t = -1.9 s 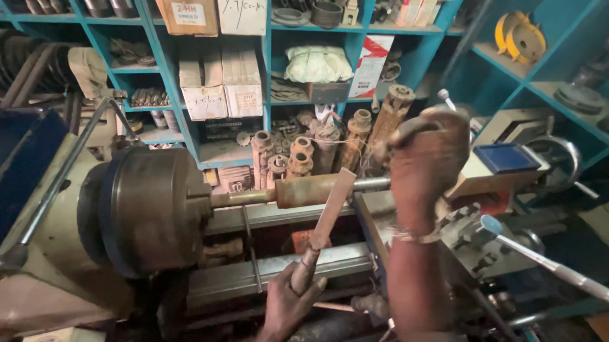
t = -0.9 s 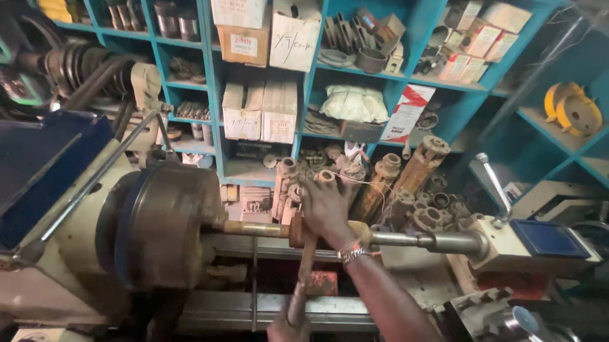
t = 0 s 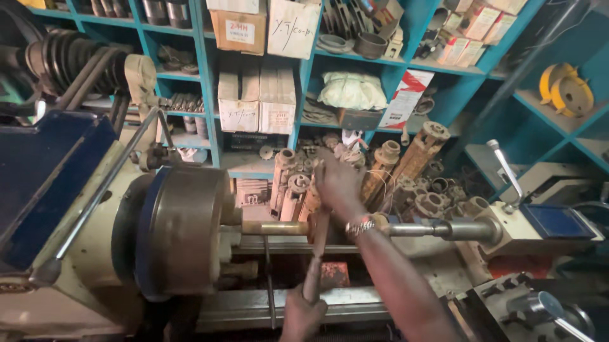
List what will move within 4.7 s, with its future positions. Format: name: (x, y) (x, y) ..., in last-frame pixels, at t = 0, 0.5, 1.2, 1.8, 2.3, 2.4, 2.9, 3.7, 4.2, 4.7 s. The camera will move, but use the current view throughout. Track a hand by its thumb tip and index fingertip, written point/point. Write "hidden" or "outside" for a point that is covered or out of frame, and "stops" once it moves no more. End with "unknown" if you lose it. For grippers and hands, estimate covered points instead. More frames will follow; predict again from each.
flat metal file with handle: (318, 245) (315, 259) (317, 272) (316, 255) (317, 266) (315, 260) (313, 258) (307, 257) (306, 265) (308, 254)
left hand: (319, 307)/(315, 291) (318, 304)/(307, 284) (312, 311)/(303, 297) (328, 321)/(323, 314) (335, 318)/(323, 301) (328, 319)/(321, 301) (317, 315)/(308, 303) (303, 312)/(294, 299) (295, 315)/(286, 291) (292, 311)/(284, 297)
right hand: (315, 169)/(317, 158) (309, 169)/(306, 159) (307, 187)/(309, 181) (296, 179)/(300, 181) (285, 189)/(292, 189) (291, 188)/(295, 183) (303, 179)/(303, 170) (312, 179)/(313, 173) (316, 181)/(317, 176) (322, 180)/(323, 173)

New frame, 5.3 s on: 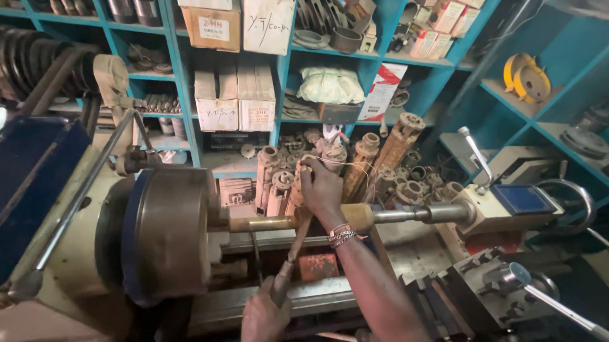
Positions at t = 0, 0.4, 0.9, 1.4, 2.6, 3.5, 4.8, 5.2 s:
left hand: (285, 301)/(276, 284) (290, 301)/(277, 284) (277, 294)/(262, 273) (292, 307)/(276, 288) (304, 304)/(290, 285) (318, 316)/(314, 308) (307, 300)/(301, 294) (313, 299)/(307, 290)
right hand: (305, 173)/(305, 166) (305, 169)/(303, 163) (305, 172)/(304, 167) (303, 175)/(304, 167) (276, 177)/(280, 173) (268, 184)/(273, 185) (269, 175)/(272, 173) (268, 183)/(270, 178)

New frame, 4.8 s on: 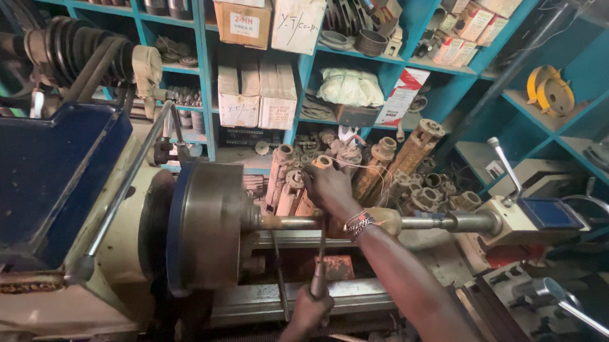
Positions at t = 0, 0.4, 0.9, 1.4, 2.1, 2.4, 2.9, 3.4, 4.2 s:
left hand: (332, 301)/(325, 294) (336, 300)/(330, 291) (336, 296)/(329, 281) (330, 291)/(321, 279) (336, 297)/(321, 282) (331, 297)/(321, 284) (333, 298)/(323, 284) (334, 293)/(324, 278) (333, 296)/(321, 279)
right hand: (304, 174)/(305, 172) (302, 182)/(303, 177) (309, 178)/(309, 173) (316, 169)/(317, 163) (311, 176)/(312, 170) (310, 175)/(313, 171) (307, 174)/(309, 169) (311, 170)/(312, 166) (304, 169)/(306, 165)

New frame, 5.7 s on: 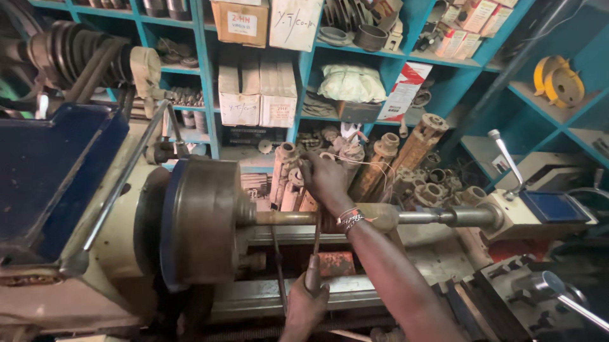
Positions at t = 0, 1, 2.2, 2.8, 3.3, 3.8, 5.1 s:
flat metal file with handle: (317, 237) (317, 238) (320, 239) (319, 223) (316, 235) (317, 239) (278, 307)
left hand: (328, 290)/(315, 276) (321, 291)/(309, 271) (329, 286)/(306, 258) (331, 274)/(312, 248) (333, 279)/(322, 265) (336, 283)/(331, 272) outside/(286, 326)
right hand: (299, 164)/(301, 158) (306, 162)/(306, 156) (300, 161)/(305, 165) (305, 149)/(307, 156) (293, 170)/(286, 171) (288, 170)/(289, 167) (304, 240)/(304, 210)

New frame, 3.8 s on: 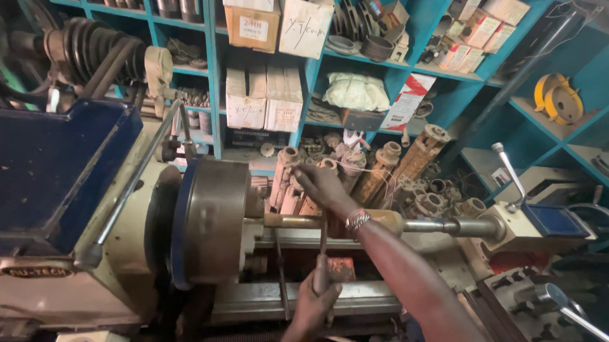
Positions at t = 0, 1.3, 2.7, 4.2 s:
flat metal file with handle: (324, 239) (280, 307) (346, 249) (336, 246)
left hand: (341, 284)/(337, 273) outside/(288, 326) (351, 297)/(343, 270) (348, 290)/(341, 273)
right hand: (298, 170)/(298, 167) (312, 240)/(313, 210) (353, 185)/(347, 171) (335, 188)/(325, 172)

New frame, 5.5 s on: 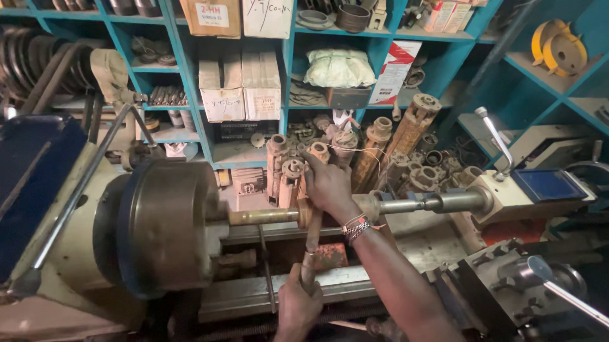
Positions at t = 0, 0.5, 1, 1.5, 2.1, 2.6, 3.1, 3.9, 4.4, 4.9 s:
flat metal file with handle: (312, 237) (309, 235) (307, 240) (306, 234) (312, 241) (304, 227) (315, 224) (316, 236) stops
left hand: (316, 282)/(307, 271) (308, 285)/(299, 275) (303, 282)/(297, 267) (297, 281)/(292, 271) (309, 282)/(302, 265) (306, 273)/(301, 263) (320, 267)/(310, 263) (320, 280)/(312, 270) (320, 276)/(312, 270) (322, 275)/(313, 265)
right hand: (309, 168)/(305, 150) (311, 172)/(308, 155) (312, 171)/(307, 157) (314, 167)/(310, 152) (311, 163)/(309, 146) (299, 160)/(295, 144) (305, 150)/(305, 140) (308, 163)/(305, 154) (308, 161)/(306, 153) (309, 157)/(309, 150)

